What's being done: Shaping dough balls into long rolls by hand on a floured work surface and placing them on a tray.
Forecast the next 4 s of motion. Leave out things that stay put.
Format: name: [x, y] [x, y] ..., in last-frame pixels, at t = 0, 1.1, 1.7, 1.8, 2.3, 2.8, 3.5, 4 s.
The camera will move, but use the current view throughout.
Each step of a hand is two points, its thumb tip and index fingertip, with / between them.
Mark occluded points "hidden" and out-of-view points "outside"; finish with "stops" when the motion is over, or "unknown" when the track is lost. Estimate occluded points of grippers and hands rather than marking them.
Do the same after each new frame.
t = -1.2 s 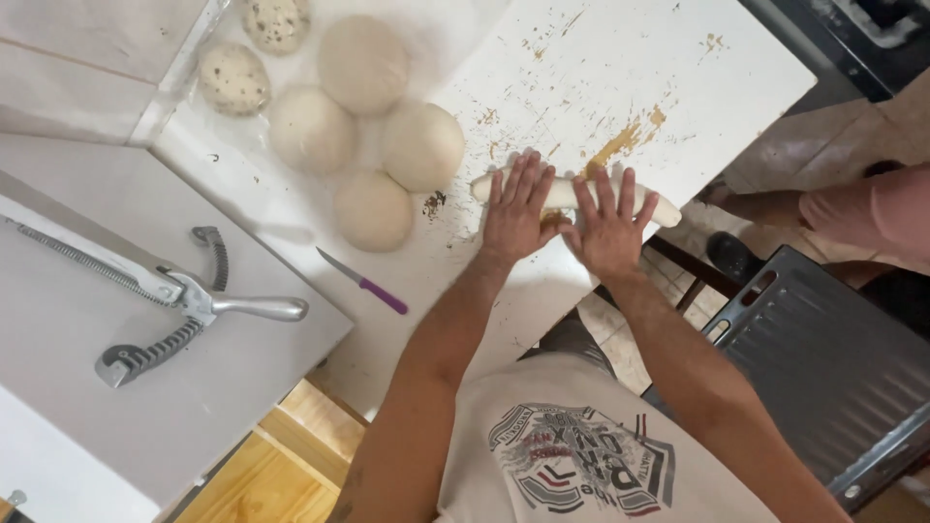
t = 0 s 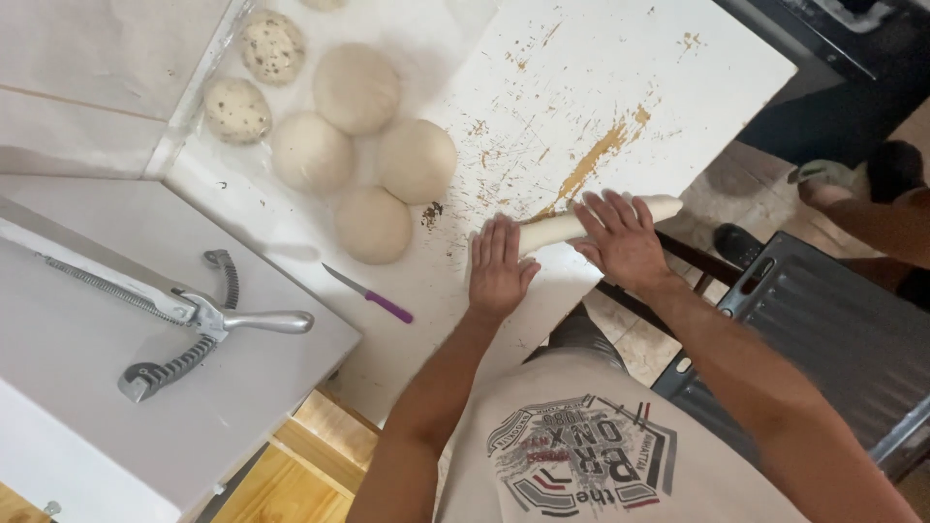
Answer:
long dough roll: [578, 227] [642, 431] [804, 484] [809, 475] [805, 461] [802, 455] [822, 472] [823, 477]
left hand: [542, 264]/[516, 223] [571, 410]/[562, 392] [748, 470]/[752, 439] [745, 460]/[756, 432] [737, 441]/[754, 416] [712, 418]/[738, 394] [749, 424]/[754, 402] [768, 464]/[783, 428]
right hand: [574, 248]/[575, 206] [673, 456]/[661, 444] outside/[852, 505] outside/[858, 492] [859, 517]/[862, 482] [873, 514]/[883, 486] [889, 508]/[920, 494] [860, 516]/[900, 491]

